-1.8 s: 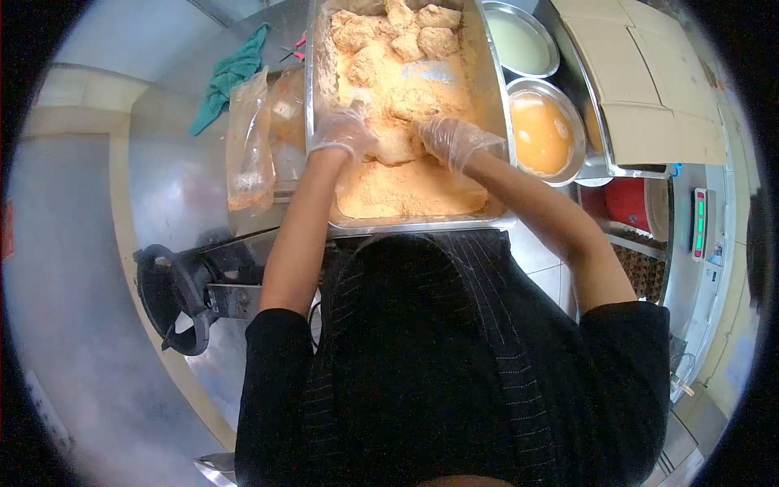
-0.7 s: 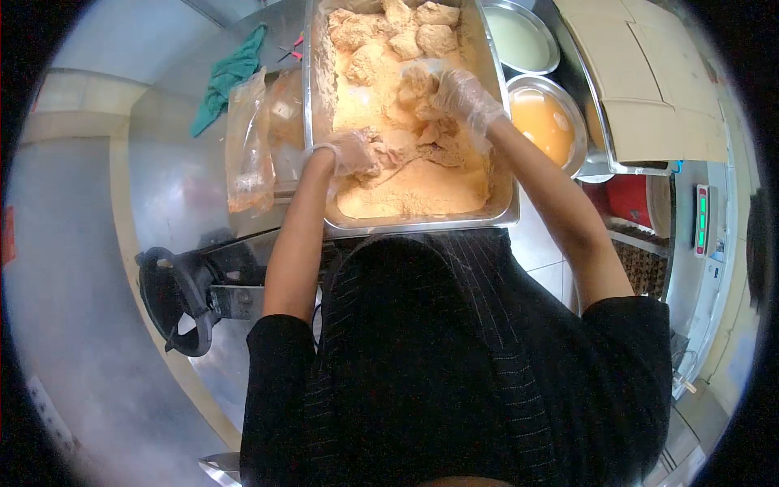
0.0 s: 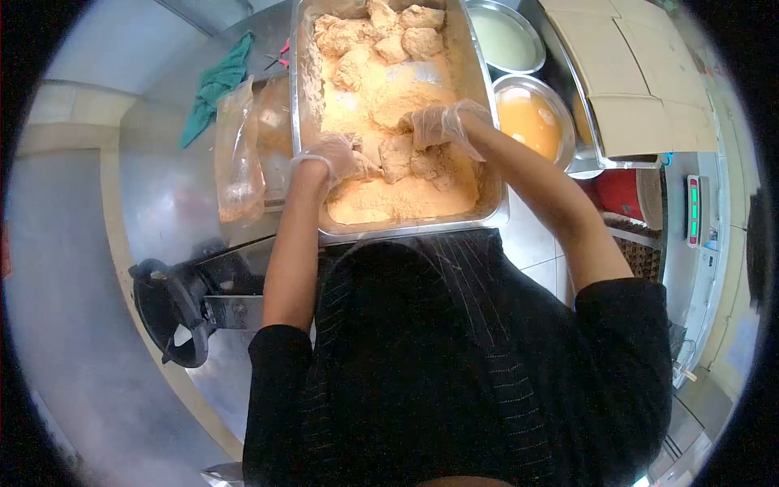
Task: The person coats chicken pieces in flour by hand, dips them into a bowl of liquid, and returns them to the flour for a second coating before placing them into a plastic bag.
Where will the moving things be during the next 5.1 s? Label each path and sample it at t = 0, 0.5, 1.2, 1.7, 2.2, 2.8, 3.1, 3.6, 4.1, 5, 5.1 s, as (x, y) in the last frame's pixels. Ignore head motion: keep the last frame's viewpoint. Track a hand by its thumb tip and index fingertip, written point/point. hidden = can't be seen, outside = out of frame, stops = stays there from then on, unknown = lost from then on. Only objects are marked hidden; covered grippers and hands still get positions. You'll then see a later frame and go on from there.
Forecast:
bunch of chicken pieces: (420, 149) (427, 157) (431, 138) (540, 89) (531, 126) (532, 127) (535, 114) (546, 105) (505, 108) (420, 156) (420, 156)
bunch of chicken pieces: (362, 162) (364, 162) (372, 148) (371, 155) (368, 156) (367, 156) (367, 155) (366, 159) (357, 137) (331, 131) (331, 134)
left hand: (358, 160)/(346, 150) (372, 155)/(362, 140) (372, 139)/(368, 131) (374, 140)/(364, 133) (376, 139)/(368, 136) (379, 142)/(367, 138) (379, 142)/(368, 139) (381, 139)/(367, 137) (347, 137)/(338, 122) (302, 105)/(287, 98) (301, 106)/(286, 99)
right hand: (421, 136)/(419, 132) (426, 159)/(422, 154) (434, 129)/(416, 119) (542, 82)/(545, 75) (550, 118)/(537, 111) (533, 116)/(532, 107) (544, 107)/(544, 103) (548, 95)/(555, 93) (498, 108)/(497, 105) (535, 127)/(535, 119) (538, 129)/(540, 120)

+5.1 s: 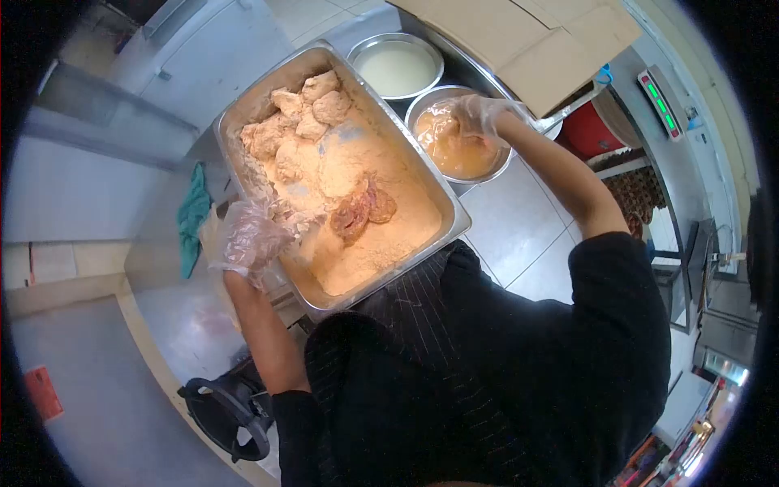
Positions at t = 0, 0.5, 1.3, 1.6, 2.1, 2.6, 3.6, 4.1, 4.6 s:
bunch of chicken pieces: (292, 226) (306, 228) (327, 233) (325, 235) (303, 224) (374, 117) (443, 131) (447, 128) (463, 113)
single chicken piece: (453, 127) (464, 113) (463, 121) (468, 105) (432, 115) (359, 203) hidden hidden hidden
left hand: (257, 214)/(244, 213) (288, 226)/(276, 223) (301, 230)/(291, 228) (303, 233)/(290, 231) (290, 220)/(279, 215) (359, 112)/(346, 87) (443, 123)/(435, 113) (454, 122)/(441, 104) (470, 103)/(459, 88)
right hand: (465, 129)/(464, 120) (459, 105)/(469, 100) (460, 112)/(453, 108) (467, 102)/(472, 95) (436, 116)/(439, 114) (360, 227)/(366, 217) (370, 217)/(371, 208) (358, 215)/(359, 200) (375, 203)/(367, 194)

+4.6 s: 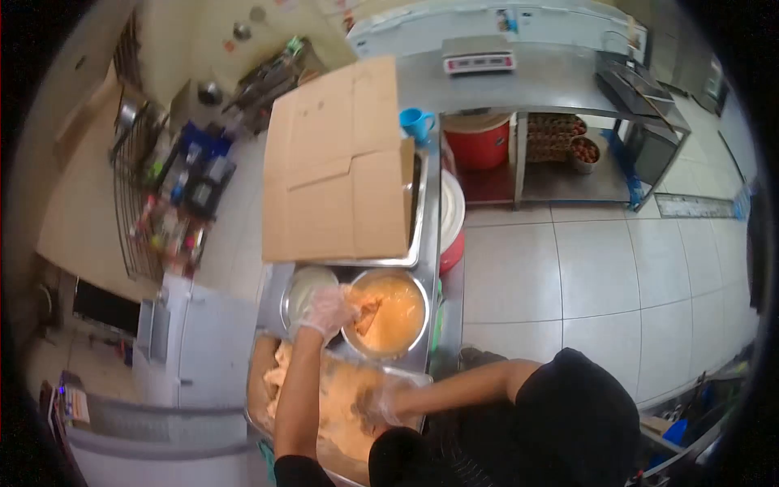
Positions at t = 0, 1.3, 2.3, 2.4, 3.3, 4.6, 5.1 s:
bunch of chicken pieces: (364, 309) (401, 291) (361, 406) (361, 406) hidden hidden hidden
left hand: (355, 309)/(342, 303) (406, 287)/(383, 287) (367, 433)/(372, 432) (369, 437)/(376, 440) (360, 439)/(374, 442) (321, 427)/(317, 437) (294, 413)/(292, 415)
right hand: (374, 409)/(365, 406) (368, 399)/(368, 390) (393, 362)/(380, 358) (408, 387)/(398, 372) (404, 376)/(390, 383) (333, 414)/(319, 408) (354, 442)/(356, 436)

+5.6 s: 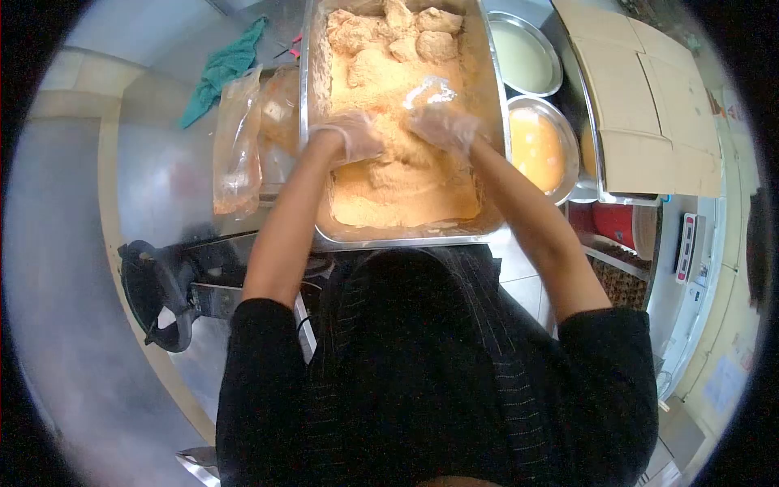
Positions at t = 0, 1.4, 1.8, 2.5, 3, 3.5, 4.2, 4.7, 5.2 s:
left hand: (381, 145)/(377, 115) (374, 167)/(370, 131) (368, 124)/(358, 116) (397, 182)/(393, 142) (389, 184)/(381, 127) (380, 162)/(367, 142) (386, 176)/(381, 127) (379, 147)/(373, 137) (391, 143)/(374, 110)
right hand: (415, 128)/(407, 112) (413, 172)/(431, 131) (424, 127)/(425, 111) (438, 171)/(433, 155) (434, 194)/(440, 174) (434, 171)/(427, 134) (429, 191)/(430, 180) (441, 155)/(433, 133) (430, 146)/(424, 133)

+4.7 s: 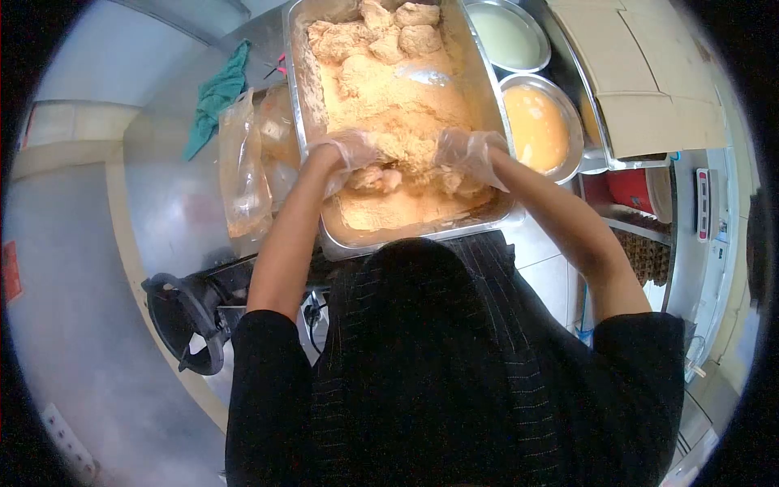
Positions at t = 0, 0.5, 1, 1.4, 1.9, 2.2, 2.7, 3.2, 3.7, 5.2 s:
left hand: (380, 149)/(373, 141) (390, 143)/(368, 114) (388, 210)/(370, 194) (378, 160)/(364, 132) (378, 129)/(364, 123) (399, 153)/(374, 115) (361, 100)/(349, 107) (386, 176)/(379, 135) (391, 140)/(382, 133) (391, 169)/(380, 130)
right hand: (443, 148)/(431, 127) (431, 140)/(424, 128) (451, 193)/(452, 190) (426, 151)/(429, 139) (431, 119)/(425, 107) (419, 120)/(419, 106) (397, 87)/(399, 71) (438, 156)/(436, 139) (412, 144)/(419, 120) (414, 142)/(417, 132)

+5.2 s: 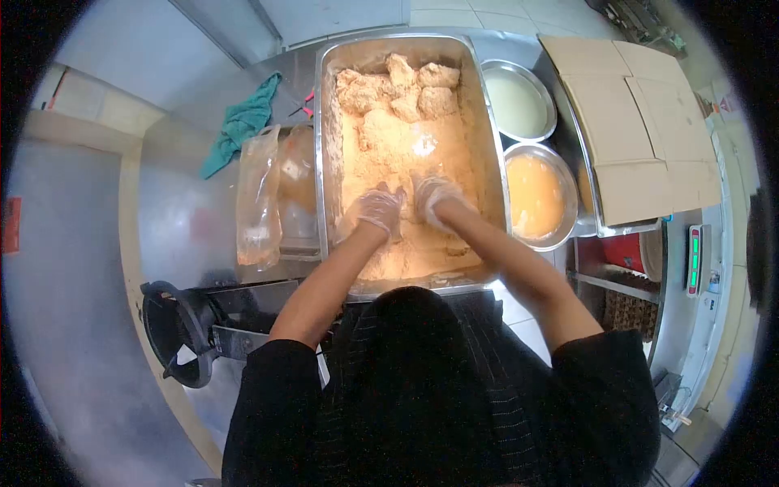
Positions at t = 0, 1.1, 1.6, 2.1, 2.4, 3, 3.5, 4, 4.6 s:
left hand: (396, 223)/(391, 185) (382, 219)/(387, 186) (387, 221)/(388, 180) (385, 236)/(391, 199) (389, 222)/(383, 183) (379, 202)/(374, 190) (398, 244)/(399, 216) (387, 225)/(383, 193) (391, 235)/(391, 203)
right hand: (420, 199)/(424, 190) (450, 234)/(434, 209) (424, 224)/(436, 202) (432, 242)/(427, 221) (429, 233)/(426, 207) (419, 199)/(431, 176) (443, 236)/(445, 225) (449, 221)/(444, 205) (436, 226)/(435, 211)

